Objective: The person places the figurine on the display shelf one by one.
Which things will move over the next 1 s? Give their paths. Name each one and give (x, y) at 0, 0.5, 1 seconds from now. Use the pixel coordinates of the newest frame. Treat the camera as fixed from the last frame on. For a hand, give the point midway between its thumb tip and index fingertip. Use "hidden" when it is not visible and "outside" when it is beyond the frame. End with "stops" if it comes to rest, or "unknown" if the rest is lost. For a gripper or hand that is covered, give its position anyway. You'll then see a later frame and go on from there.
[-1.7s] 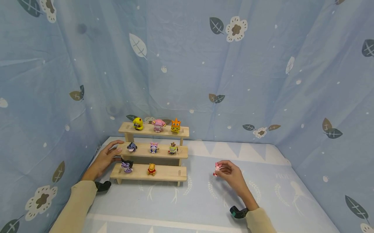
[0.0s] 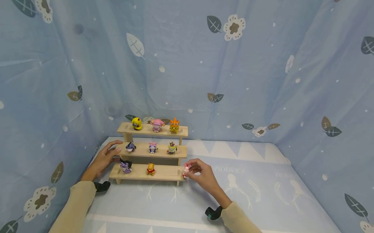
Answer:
small pink and white figurine: (186, 170) (176, 171) (170, 170)
right hand: (183, 170) (173, 170) (167, 171)

